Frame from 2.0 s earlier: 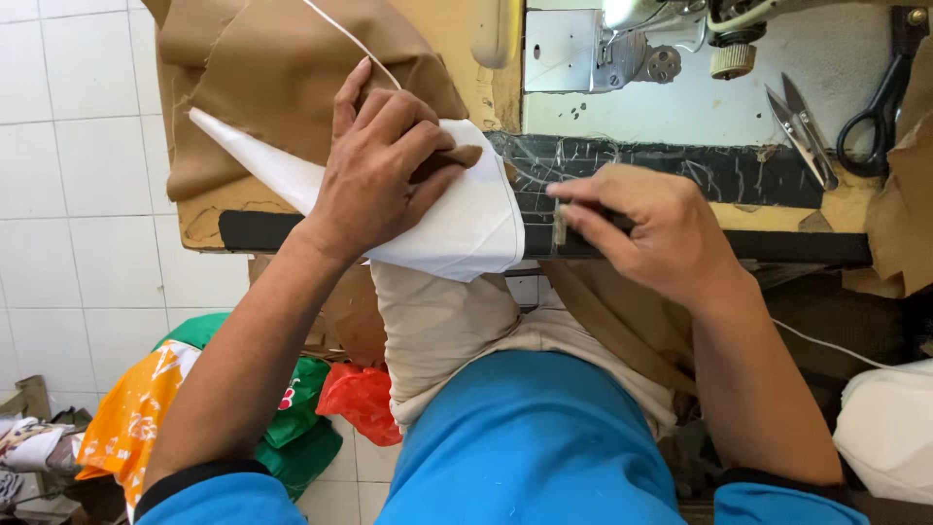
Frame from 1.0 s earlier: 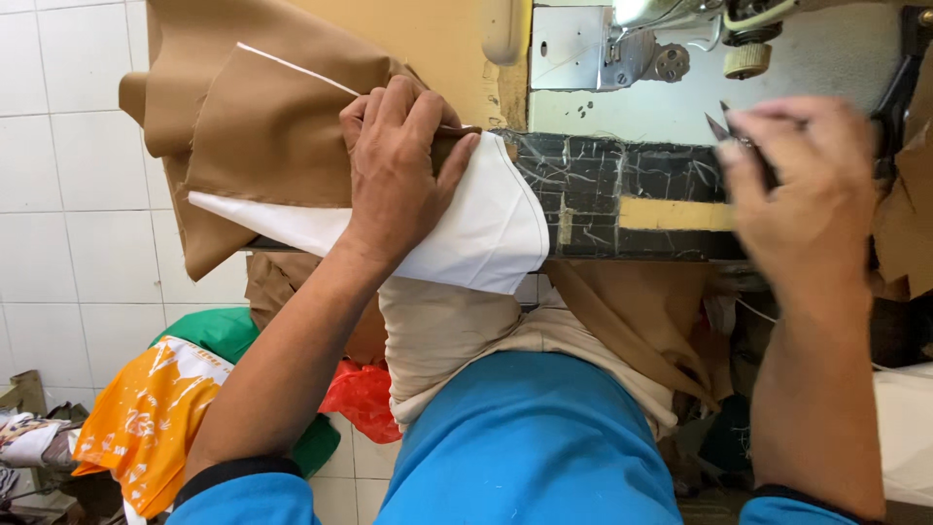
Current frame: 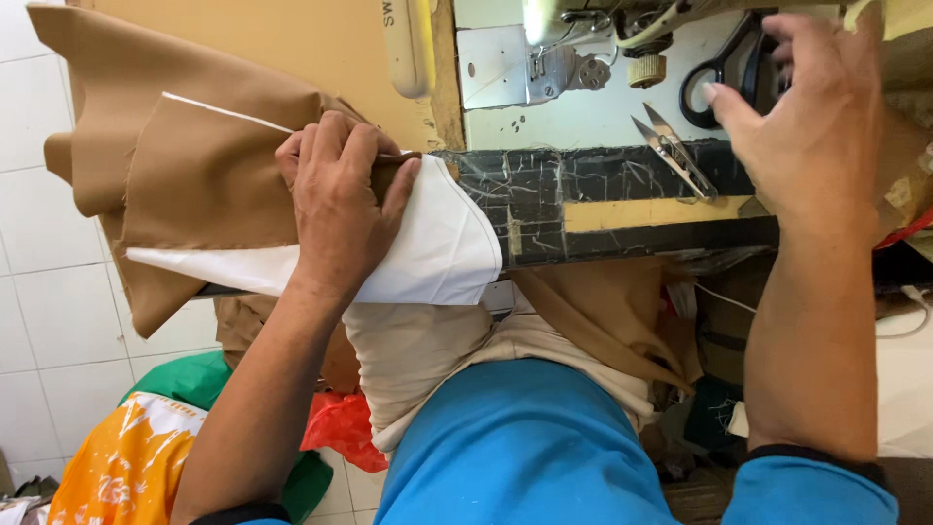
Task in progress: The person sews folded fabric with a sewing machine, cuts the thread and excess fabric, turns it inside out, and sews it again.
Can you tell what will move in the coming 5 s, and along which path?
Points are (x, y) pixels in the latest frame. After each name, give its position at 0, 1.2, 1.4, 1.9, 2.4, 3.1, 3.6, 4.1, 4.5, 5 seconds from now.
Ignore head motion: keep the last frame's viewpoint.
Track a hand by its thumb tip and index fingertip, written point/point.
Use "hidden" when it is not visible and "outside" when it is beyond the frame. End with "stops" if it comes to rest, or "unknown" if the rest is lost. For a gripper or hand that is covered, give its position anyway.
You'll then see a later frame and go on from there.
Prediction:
brown fabric piece with white pocket lining: (262, 197) (253, 227) (250, 223) (252, 222) (251, 223) (194, 185) (186, 128) (184, 133) (241, 125) (253, 118)
large black tailor's scissors: (741, 66) (521, 288) (514, 283) (497, 271) (495, 276) (761, 107) (767, 94) stops
left hand: (414, 161)/(388, 162) (404, 177)/(380, 181) (404, 177)/(380, 181) (405, 179)/(379, 181) (404, 176)/(380, 180) (354, 156)/(322, 151) (356, 114)/(319, 115) (367, 124)/(334, 119) (420, 151)/(381, 141) (417, 148)/(381, 146)
right hand: (712, 95)/(758, 31) (551, 333)/(523, 259) (535, 325)/(509, 253) (520, 317)/(499, 245) (513, 330)/(500, 256) (752, 159)/(772, 114) (685, 125)/(660, 85) (477, 284)/(464, 281) (495, 175)/(502, 115) (475, 163)/(484, 96)

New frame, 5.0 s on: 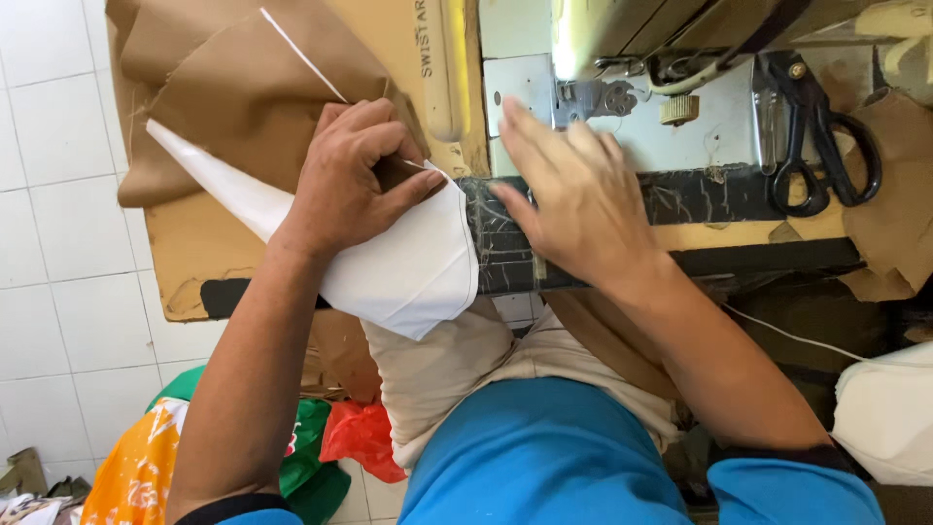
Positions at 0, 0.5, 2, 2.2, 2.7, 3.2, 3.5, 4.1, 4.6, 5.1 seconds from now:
brown fabric piece with white pocket lining: (284, 146) (275, 152) (384, 179) (406, 176) (316, 166) (300, 152) (319, 145) (322, 168) stops
left hand: (442, 171)/(406, 170) (435, 174)/(406, 170) (398, 190)/(377, 183) (451, 174)/(412, 168) (494, 165)/(426, 170) (482, 230)/(415, 191) (434, 210)/(403, 204) (490, 184)/(437, 182) (469, 217)/(431, 201) (479, 198)/(448, 193)
right hand: (499, 185)/(508, 119) (662, 75)/(655, 67) (463, 275)/(430, 226) (463, 238)/(445, 216) (450, 282)/(433, 220) (456, 307)/(444, 270) (464, 277)/(476, 281) (462, 320)/(447, 270) (466, 281)/(473, 268) (467, 304)/(475, 280)

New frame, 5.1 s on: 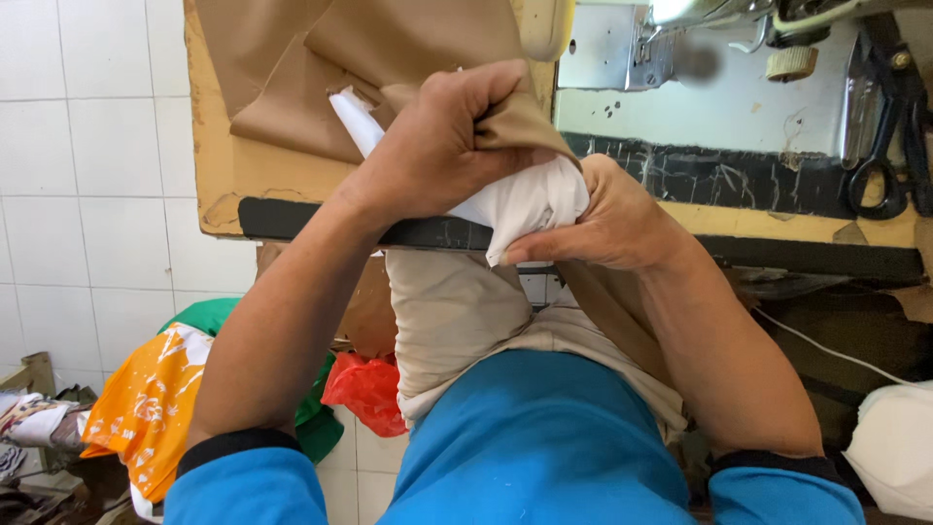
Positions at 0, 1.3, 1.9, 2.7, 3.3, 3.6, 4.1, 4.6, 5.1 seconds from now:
brown fabric piece with white pocket lining: (394, 88) (438, 118) (424, 113) (445, 120) (457, 126) (453, 121) (449, 139) (444, 137) (452, 150)
left hand: (549, 148)/(520, 136) (557, 237)/(544, 259) (517, 175)/(528, 151) (474, 149)/(492, 149) (506, 192)/(509, 183) (523, 191)/(495, 204) (418, 166)/(403, 191) (424, 160)/(408, 177) (437, 203)/(407, 209)
right hand: (513, 261)/(525, 238) (538, 159)/(553, 136) (513, 195)/(531, 158) (535, 233)/(567, 176) (547, 250)/(582, 183) (576, 201)/(585, 187) (601, 197)/(619, 197) (610, 197)/(611, 216) (532, 210)/(536, 200)

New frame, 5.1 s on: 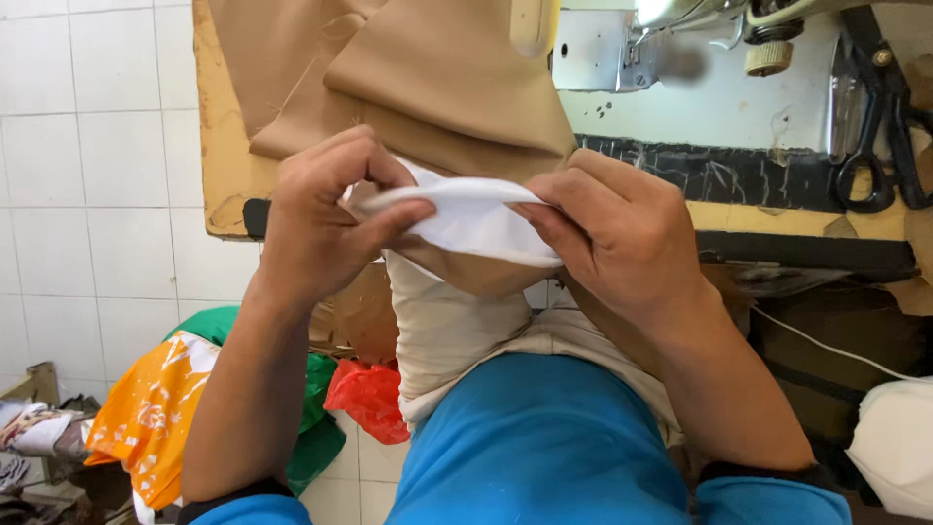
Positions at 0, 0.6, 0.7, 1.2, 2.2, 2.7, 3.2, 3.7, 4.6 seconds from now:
brown fabric piece with white pocket lining: (445, 146) (276, 160) (318, 134) (440, 109) (439, 105) (433, 103) (432, 104) (433, 74) (431, 54)
left hand: (432, 197)/(403, 204) outside/(37, 126) (243, 84)/(239, 54) (638, 125)/(618, 98) (617, 203)/(620, 129) (618, 207)/(629, 117) (618, 219)/(630, 124) (615, 198)/(623, 104) (610, 189)/(623, 93)
right hand: (522, 201)/(527, 192) (303, 273)/(244, 255) (370, 264)/(337, 232) (609, 184)/(619, 169) (645, 151)/(644, 112) (648, 151)/(648, 112) (664, 114)/(643, 88) (668, 89)/(672, 59) (666, 74)/(677, 75)

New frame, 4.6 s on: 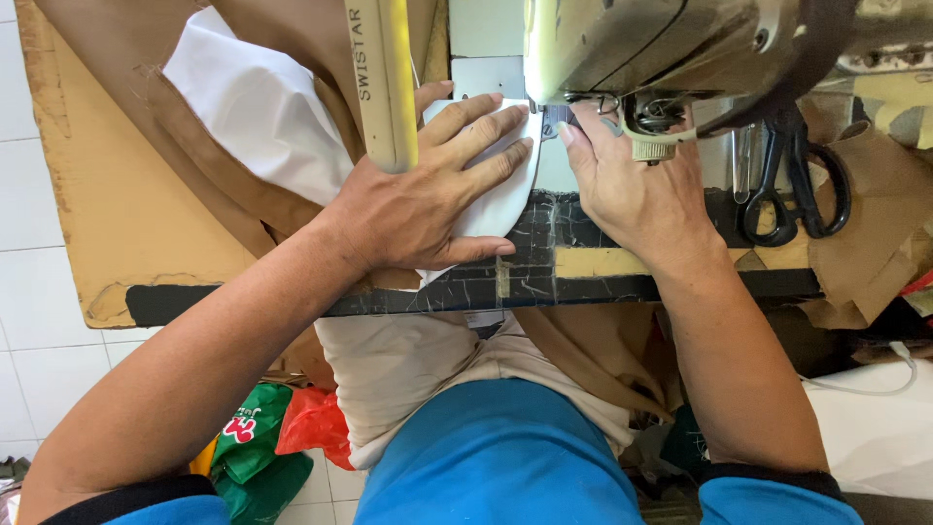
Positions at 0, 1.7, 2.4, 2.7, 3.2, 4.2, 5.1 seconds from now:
brown fabric piece with white pocket lining: (306, 124) (308, 140) (313, 144) (313, 141) (311, 128) (324, 120) (325, 129)
left hand: (518, 253)/(525, 149) (493, 220)/(514, 155) (478, 225)/(497, 200) (481, 278)/(519, 201) (477, 298)/(528, 210) (460, 240)/(451, 204) (446, 206)/(470, 196)

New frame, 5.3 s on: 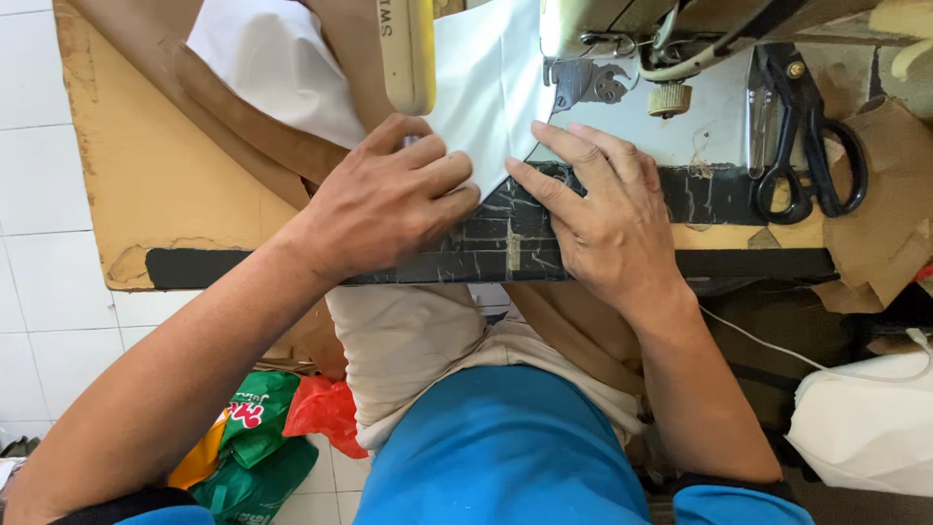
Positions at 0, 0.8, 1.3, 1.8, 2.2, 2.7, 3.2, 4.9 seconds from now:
brown fabric piece with white pocket lining: (347, 90) (350, 94) (350, 100) (353, 114) (359, 126) (358, 121) (357, 118) (318, 30)
left hand: (465, 192)/(462, 192) (456, 274)/(511, 173) (474, 280)/(518, 170) (518, 257)/(522, 155) (535, 196)/(525, 149) (511, 161)/(501, 162) (529, 201)/(532, 153) (518, 93)/(515, 79)
right hand: (560, 189)/(512, 161) (551, 189)/(529, 143) (558, 160)/(530, 133) (554, 150)/(527, 124) (580, 150)/(534, 127) (584, 165)/(538, 152) (591, 158)/(546, 142) unknown

